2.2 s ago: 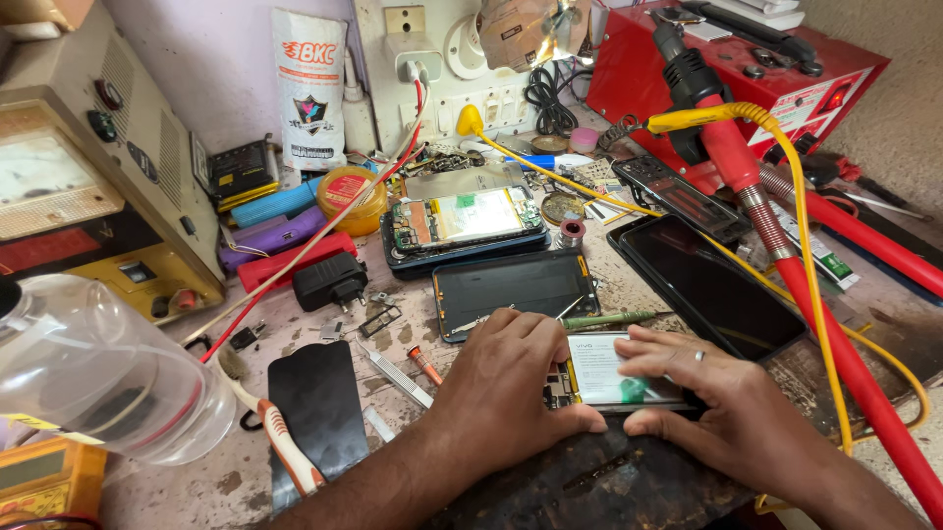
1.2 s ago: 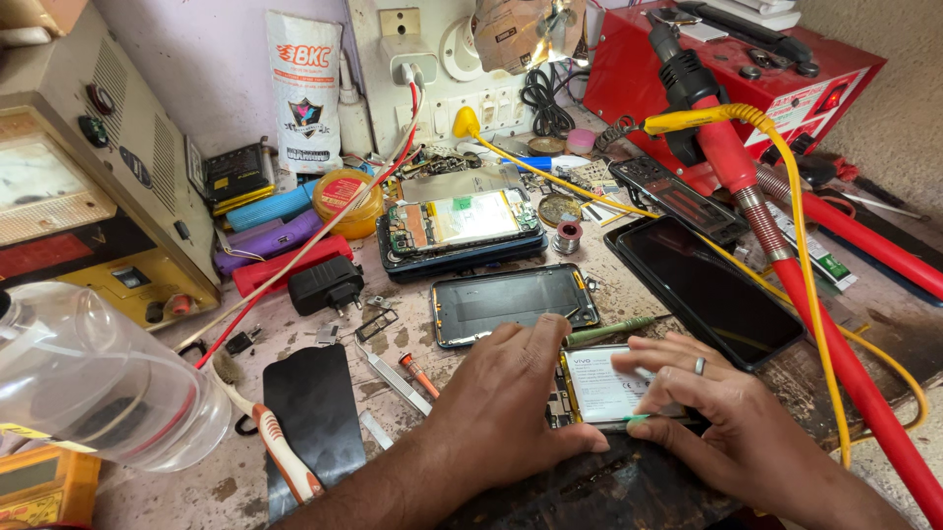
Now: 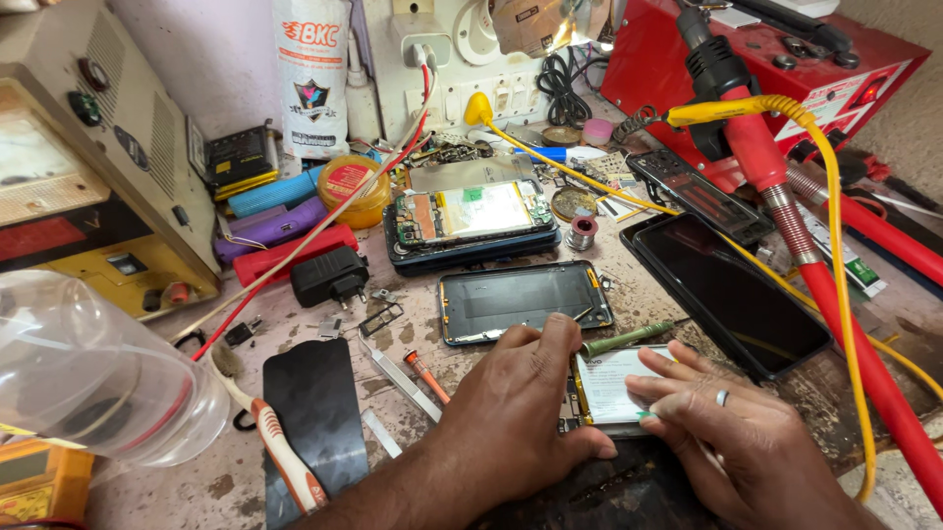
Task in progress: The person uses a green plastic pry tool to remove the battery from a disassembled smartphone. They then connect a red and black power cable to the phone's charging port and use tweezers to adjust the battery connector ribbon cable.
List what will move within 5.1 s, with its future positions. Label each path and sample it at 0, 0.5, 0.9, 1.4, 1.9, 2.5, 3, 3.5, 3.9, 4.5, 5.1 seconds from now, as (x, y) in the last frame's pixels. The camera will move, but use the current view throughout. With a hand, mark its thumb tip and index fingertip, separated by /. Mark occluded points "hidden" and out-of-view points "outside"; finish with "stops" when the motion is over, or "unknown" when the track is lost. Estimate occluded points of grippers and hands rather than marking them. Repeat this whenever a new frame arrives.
opened smartphone chassis: (601, 395) (605, 394) (604, 397) (613, 401) (626, 411) (625, 401) (541, 345) (553, 369) (571, 380) (522, 344) (515, 338)
white phone battery: (626, 387) (626, 387) (626, 387) (626, 387) (626, 387) (653, 410) (567, 372) (567, 383) (606, 396) (552, 337) (546, 335)
green battery pull tab: (645, 415) (646, 410) (640, 407) (656, 415) (657, 429) (663, 438) (553, 392) (567, 407) hidden hidden hidden
left hand: (614, 458)/(572, 343) (613, 455)/(575, 343) (613, 458)/(577, 344) (620, 489)/(582, 344) (606, 477)/(585, 351) (603, 465)/(577, 290) (498, 308)/(584, 309) (511, 317)/(584, 328) (575, 333)/(596, 374) (556, 337)/(546, 329) (556, 319)/(529, 310)
right hand: (654, 423)/(650, 409) (657, 421)/(657, 408) (653, 417)/(655, 407) (662, 428)/(663, 399) (668, 482)/(665, 395) (661, 467)/(640, 342) (531, 423)/(584, 317) (544, 433)/(574, 420) (579, 410)/(583, 434) (590, 369)/(588, 368) (591, 334)/(594, 343)

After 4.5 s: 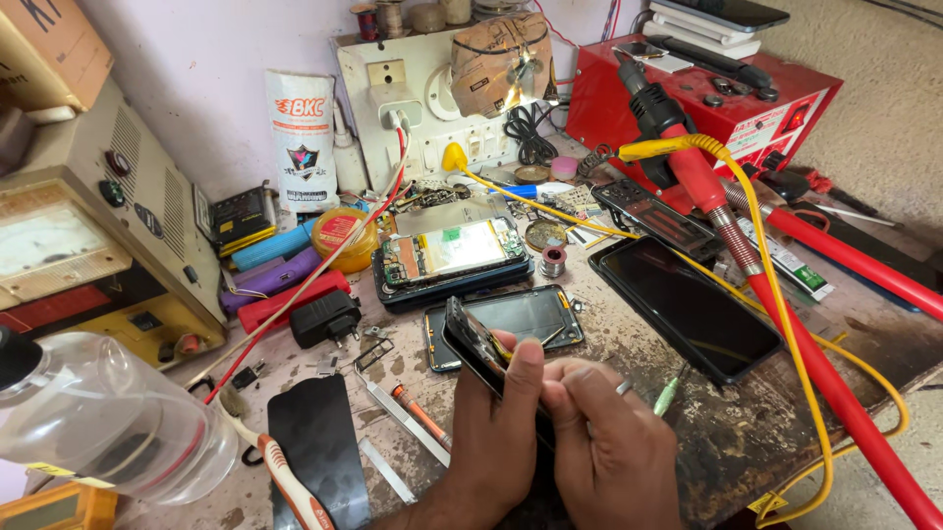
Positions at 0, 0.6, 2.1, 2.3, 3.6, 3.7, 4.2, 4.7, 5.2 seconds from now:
opened smartphone chassis: (498, 365) (489, 359) (475, 383) (492, 383) (506, 386) (506, 389) (508, 402) (524, 411) (526, 408)
white phone battery: (504, 350) (496, 345) (688, 229) (712, 236) (588, 376) stops
green pry tool: (666, 397) (666, 397) (666, 397) (666, 397) (650, 429) (647, 376) (628, 336) (631, 346) (634, 357)
green battery pull tab: hidden hidden (752, 194) (767, 180) (687, 293) stops
left hand: (525, 355)/(520, 350) (521, 339)/(501, 334) (471, 338)/(481, 337) (487, 346)/(510, 333) (498, 373)/(544, 312) (497, 375)/(547, 313) (482, 362)/(555, 325) (439, 337)/(563, 339) (457, 339)/(564, 362)
right hand: (548, 378)/(549, 379) (547, 348)/(552, 356) (702, 186)/(696, 203) (771, 203)/(748, 225) (646, 462)/(670, 409) (663, 439)/(678, 395) (601, 411)/(628, 368) (537, 386)/(544, 355) (518, 380)/(524, 357)

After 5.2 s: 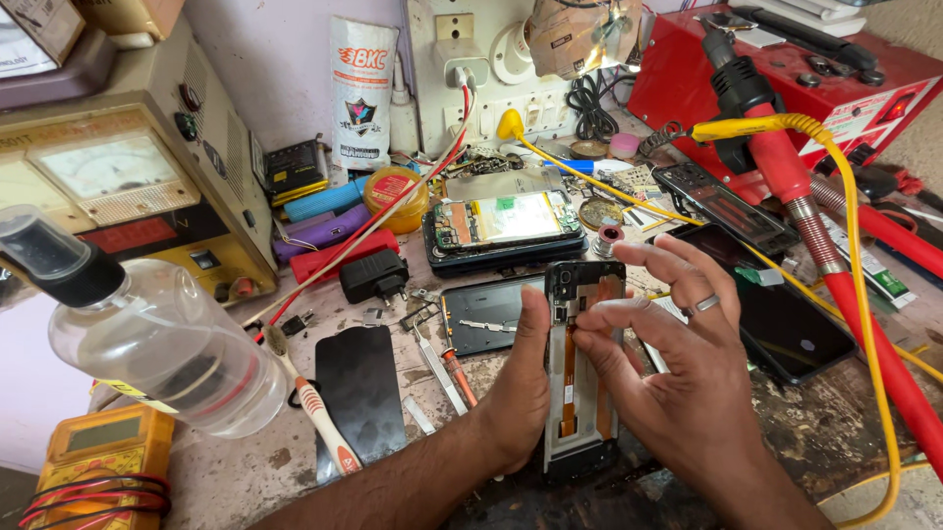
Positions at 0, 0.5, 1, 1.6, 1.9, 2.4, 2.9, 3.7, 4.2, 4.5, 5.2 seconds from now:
opened smartphone chassis: (582, 371) (598, 340) (615, 344) (583, 364) (584, 373) (571, 355) (573, 359) (617, 330) (655, 309) (672, 306) (691, 286)
silver-backed phone display panel: hidden hidden hidden hidden hidden hidden hidden (614, 329) (579, 335) (553, 315) (425, 244)
orange and white ribbon cable: (569, 380) hidden hidden (569, 372) (573, 382) (687, 336) (690, 253) (636, 268) stops
left hand: (518, 295)/(623, 330) (562, 358)/(626, 284) (592, 369)/(625, 280) (513, 285)/(622, 335) (526, 285)/(627, 346) (505, 267)/(616, 300) (510, 270)/(613, 297) (621, 339)/(582, 262) (563, 323)/(609, 313) (544, 293)/(580, 286) (416, 217)/(409, 202)
right hand: (584, 340)/(595, 317) (617, 363)/(639, 330) (626, 346)/(644, 316) (586, 345)/(577, 295) (581, 348)/(586, 323) (711, 333)/(709, 331) (700, 294)/(704, 277) (633, 447)/(635, 383) (715, 392)/(683, 352) (721, 379)/(708, 337) (735, 358)/(717, 320)

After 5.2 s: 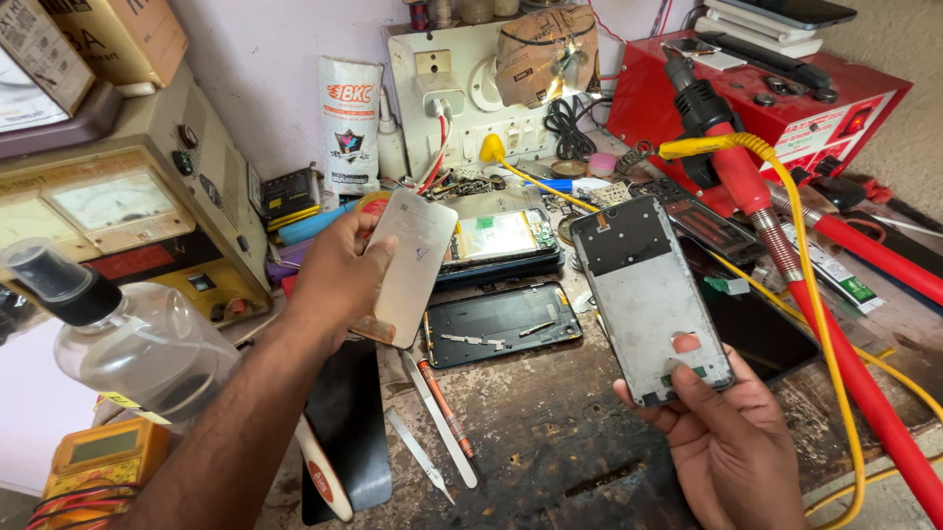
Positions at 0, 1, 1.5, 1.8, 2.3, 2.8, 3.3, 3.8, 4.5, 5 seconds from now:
opened smartphone chassis: (650, 302) (661, 300) (583, 346) (573, 374) (581, 382) (563, 424) (597, 464) (587, 467) stops
white phone battery: (641, 345) (641, 345) (641, 345) (641, 345) (641, 345) (641, 345) (640, 335) (579, 350) (598, 358) (570, 331)
silver-backed phone display panel: (402, 269) (506, 241) (494, 246) stops
left hand: (393, 244)/(388, 230) (491, 255)/(452, 193) (546, 325)/(526, 292) (546, 356)/(525, 329) (538, 347)/(533, 316) (512, 422)/(533, 394) (576, 470)/(566, 416) (581, 372)/(585, 350) (605, 405)/(601, 385) (582, 380)/(580, 376)
right hand: (689, 369)/(674, 333) (697, 368)/(688, 338) (635, 409)/(628, 377) (638, 411)/(616, 383) (683, 406)/(644, 387) (655, 461)/(637, 422) (628, 361)/(654, 339) (603, 379)/(591, 365) (626, 341)/(618, 345) (609, 351)/(590, 340)

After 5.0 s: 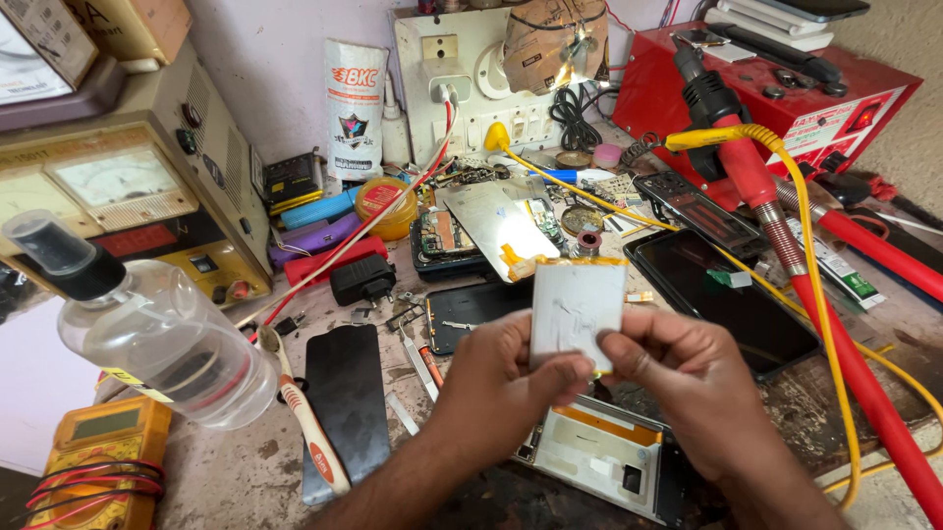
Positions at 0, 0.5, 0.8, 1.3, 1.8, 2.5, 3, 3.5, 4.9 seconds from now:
white phone battery: (576, 317) (574, 344) (578, 342) (591, 356) (598, 297) (571, 347) (575, 355) (577, 366) (565, 302)
left hand: (588, 365)/(586, 362) (560, 328)/(569, 341) (566, 324)/(560, 346) (582, 344)/(592, 353) (593, 327)/(581, 286) (568, 349)/(559, 321) (572, 334)/(571, 331) (562, 320)/(573, 333) (553, 316)/(563, 315)
right hand: (615, 337)/(596, 326) (606, 357)/(586, 349) (596, 364)/(585, 355) (610, 344)/(592, 343) (601, 334)/(619, 308) (607, 331)/(581, 327) (597, 329)/(586, 335) (602, 321)/(589, 330) (621, 328)/(598, 336)

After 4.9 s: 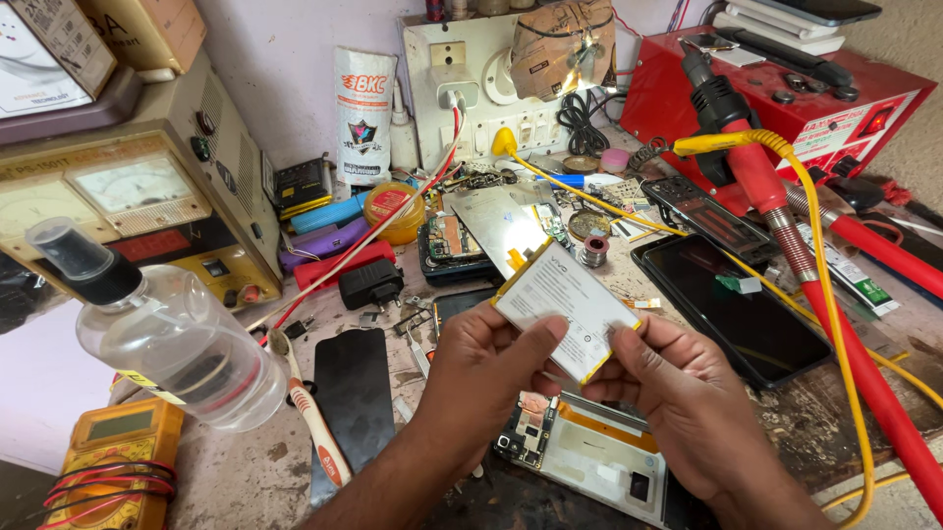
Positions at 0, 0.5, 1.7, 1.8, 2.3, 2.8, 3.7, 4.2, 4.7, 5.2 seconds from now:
opened smartphone chassis: (595, 453) (595, 453) (595, 453) (595, 453) (595, 453) (595, 453) (574, 410) (579, 403) (574, 428) (569, 436)
white phone battery: (569, 309) (583, 332) (581, 324) (585, 344) (603, 347) (695, 331) (649, 345) stops
green pry tool: (604, 340) (604, 340) (604, 340) (604, 340) (604, 340) (604, 340) (604, 340) (604, 340) (587, 327) (648, 326)
left hand: (557, 324)/(567, 322) (573, 349)/(581, 342) (570, 338)/(579, 337) (582, 355)/(589, 350) (583, 359)/(588, 350) (589, 457)/(567, 335) (504, 432)/(538, 336) (501, 361)/(518, 322) (501, 369)/(524, 342) (512, 391)/(514, 345)
right hand: (626, 335)/(602, 343) (600, 353)/(581, 342) (628, 334)/(606, 341) (643, 327)/(616, 330) (624, 354)/(608, 350) (690, 341)/(700, 302) (675, 404)/(675, 372) (658, 415)/(656, 386) (619, 388)/(587, 355) (652, 337)/(651, 316)

